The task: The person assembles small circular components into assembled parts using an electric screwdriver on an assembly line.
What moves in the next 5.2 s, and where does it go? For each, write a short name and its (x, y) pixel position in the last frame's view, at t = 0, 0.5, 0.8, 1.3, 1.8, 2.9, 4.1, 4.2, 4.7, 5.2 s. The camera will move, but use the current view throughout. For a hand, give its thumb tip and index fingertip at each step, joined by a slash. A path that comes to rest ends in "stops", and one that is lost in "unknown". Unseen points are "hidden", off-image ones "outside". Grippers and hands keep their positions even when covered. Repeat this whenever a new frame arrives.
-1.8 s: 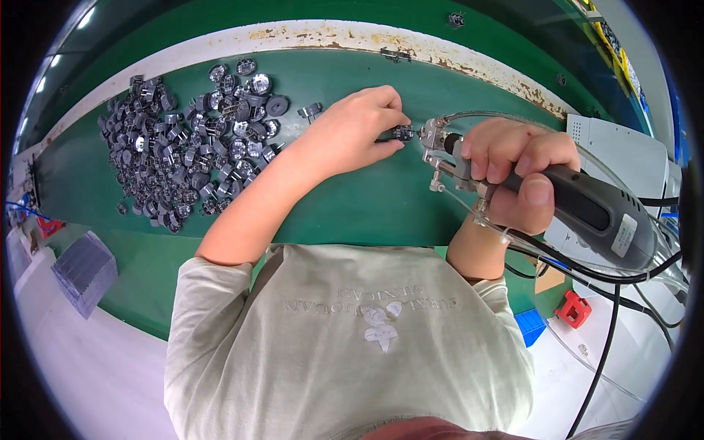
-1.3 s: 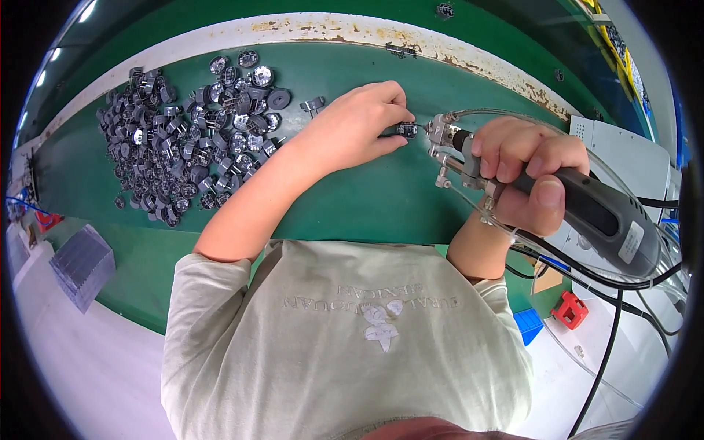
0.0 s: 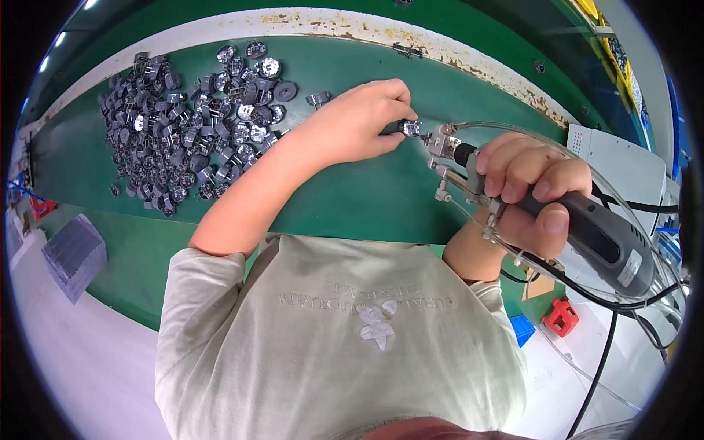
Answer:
gray electric screwdriver: (563, 218) (550, 211) (547, 206) (567, 235) (573, 217) (575, 210) (578, 244) (574, 229) (559, 206) (552, 206)
small round black component: (410, 128) (411, 129) (410, 126) outside hidden hidden hidden hidden hidden hidden
small round black component: (405, 2) (405, 2) (405, 2) (405, 2) outside (416, 133) stops
left hand: (396, 137)/(411, 117) (397, 137)/(412, 119) (397, 135)/(410, 118) (319, 11)/outside outside (401, 142)/(411, 119) stops
right hand: (551, 231)/(546, 188) (527, 214)/(524, 184) (456, 173)/(487, 163) (531, 235)/(532, 193) (545, 234)/(544, 185) (551, 224)/(545, 178) (556, 268)/(554, 208) (558, 247)/(548, 199) (535, 213)/(526, 183) (525, 214)/(517, 181)

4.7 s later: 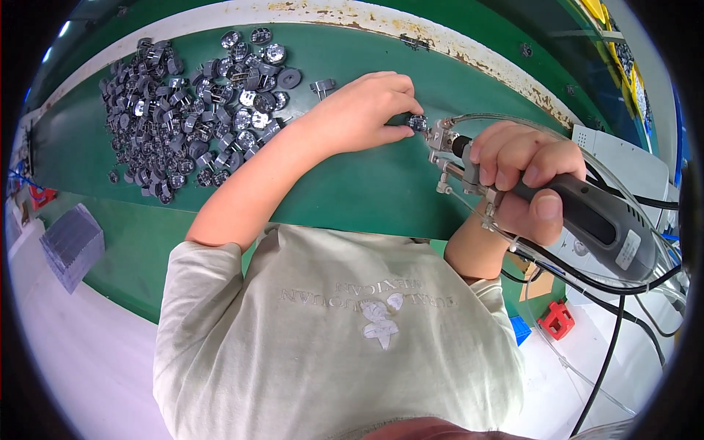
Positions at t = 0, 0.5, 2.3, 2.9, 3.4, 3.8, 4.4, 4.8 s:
gray electric screwdriver: (568, 202) (561, 202) (587, 212) (577, 194) (590, 228) (579, 213) (563, 205) (593, 261)
small round black component: hidden hidden (435, 120) (433, 117) (429, 121) (432, 118) (427, 116) (411, 107)
left hand: (405, 132)/(416, 111) (406, 131)/(416, 112) (416, 132)/(419, 109) (415, 130)/(420, 111) (413, 131)/(421, 111) (412, 128)/(424, 108) (412, 126)/(424, 108) (392, 103)/(399, 90)
right hand: (543, 208)/(534, 178) (534, 208)/(525, 175) (566, 215)/(560, 182) (551, 190)/(542, 165) (551, 220)/(553, 182) (557, 220)/(549, 180) (511, 180)/(518, 162) (565, 283)/(567, 215)

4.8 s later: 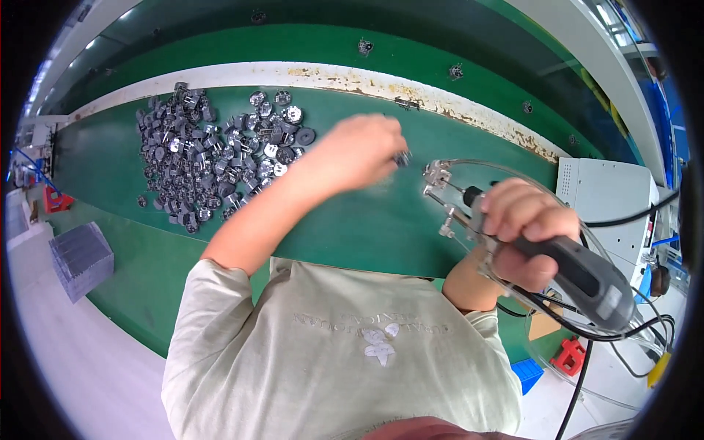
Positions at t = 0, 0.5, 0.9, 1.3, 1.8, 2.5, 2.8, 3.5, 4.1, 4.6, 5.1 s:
gray electric screwdriver: (559, 258) (560, 231) (562, 241) (543, 221) (533, 215) (527, 215) (520, 212) (534, 225) (513, 222) (558, 262) (549, 240)
small round black component: (364, 46) (345, 39) (415, 151) (411, 173) (412, 172) (414, 171) (412, 175) (411, 169) (405, 167) (398, 87) (321, 3)
small round black component: (455, 71) (455, 71) (455, 71) (455, 71) (455, 71) (455, 71) (455, 71) (455, 71) (455, 71) (455, 71) (322, 38)
left hand: (390, 157)/(396, 145) (353, 36)/(342, 25) (403, 152)/(415, 133) (402, 184)/(412, 165) (404, 185)/(411, 166) (406, 185)/(413, 166) (406, 184)/(412, 167) (402, 181)/(413, 164) (403, 180)/(413, 164) (390, 94)/(392, 79) (327, 50)/(322, 31)
right hand: (533, 280)/(531, 227) (531, 242)/(533, 199) (542, 258)/(540, 217) (516, 226)/(512, 203) (501, 219)/(501, 196) (491, 216)/(501, 199) (448, 195)/(471, 186) (511, 236)/(506, 207) (474, 218)/(478, 201) (528, 286)/(526, 231) (501, 251)/(517, 206)

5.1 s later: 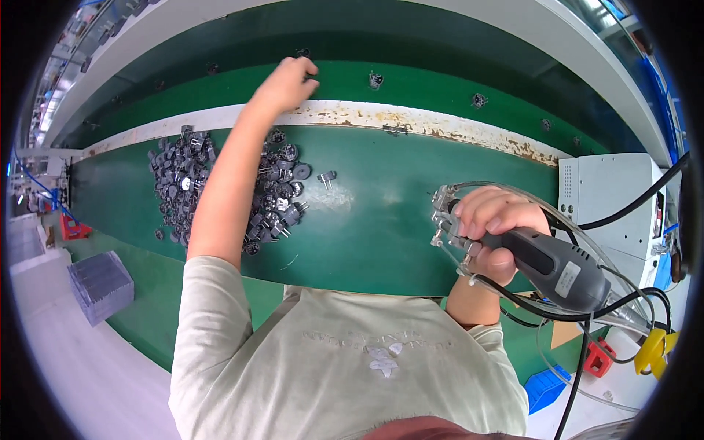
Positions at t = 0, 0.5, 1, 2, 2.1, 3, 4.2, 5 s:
gray electric screwdriver: (530, 253) (523, 241) (539, 246) (548, 252) (544, 250) (530, 248) (503, 238) (523, 252)
small round black component: (309, 77) hidden hidden (323, 166) stops
small round black component: (479, 100) (479, 100) hidden hidden (407, 196) (406, 193) (402, 195) (402, 197)
left hand: (320, 85)/(314, 67) (462, 107)/(449, 72) (428, 124)/(407, 108) (417, 212)/(407, 186) (413, 210)/(410, 183) (405, 205)/(412, 182) (398, 207)/(408, 188) (400, 207)/(407, 190)
right hand: (478, 268)/(495, 222) (482, 256)/(492, 213) (516, 269)/(518, 217) (523, 271)/(528, 228) (512, 266)/(522, 229) (512, 267)/(507, 230) (479, 263)/(482, 226) (503, 282)/(502, 231)

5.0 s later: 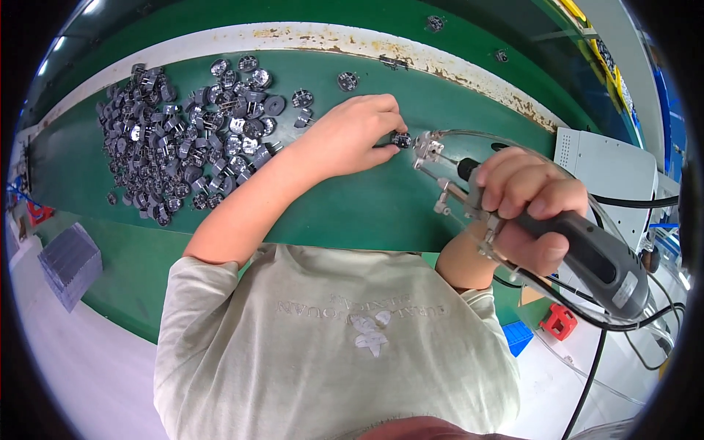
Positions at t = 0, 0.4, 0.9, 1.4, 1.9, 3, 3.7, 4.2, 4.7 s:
gray electric screwdriver: (565, 234) (552, 208) (548, 207) (540, 190) (569, 214) (558, 207) (537, 196) (568, 229) (547, 215)
small round black component: (403, 140) (400, 139) (401, 139) (400, 138) outside hidden hidden hidden hidden
small round black component: (435, 23) (435, 23) (435, 23) (435, 23) (435, 23) (411, 135) (406, 138) stops
left hand: (391, 149)/(401, 131) (390, 147)/(400, 128) (392, 149)/(399, 129) (392, 147)/(399, 130) outside (392, 147)/(402, 128) stops
right hand: (544, 268)/(538, 202) (538, 219)/(528, 181) (525, 219)/(518, 179) (487, 181)/(508, 155) (507, 229)/(535, 175) (522, 215)/(533, 179) (461, 166)/(495, 166) (544, 254)/(550, 203) (524, 229)/(518, 192)

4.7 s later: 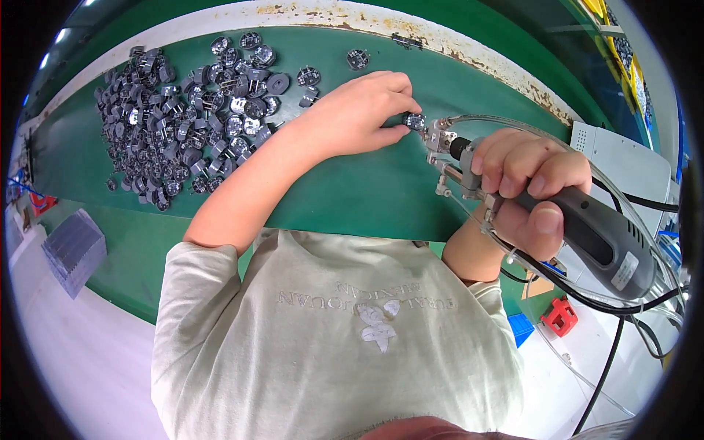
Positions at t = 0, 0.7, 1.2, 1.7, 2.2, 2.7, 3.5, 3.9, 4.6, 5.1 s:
gray electric screwdriver: (570, 217) (574, 262) (586, 231) (597, 234) (581, 205) (574, 188) (585, 219) (575, 210) (576, 213) (577, 234)
small round black component: (415, 121) (412, 124) outside outside hidden hidden hidden hidden hidden hidden
small round black component: (495, 23) (495, 23) (466, 69) (432, 120) (428, 116) (421, 115) (414, 117) (417, 117) (416, 118) (423, 120)
right hand: (546, 230)/(541, 188) (519, 276)/(549, 221) (548, 240)/(559, 189) (572, 252)/(575, 203) (553, 211)/(553, 170) (536, 163)/(526, 149) (564, 240)/(561, 192) (542, 221)/(545, 183) (543, 238)/(546, 187) (563, 274)/(564, 209)

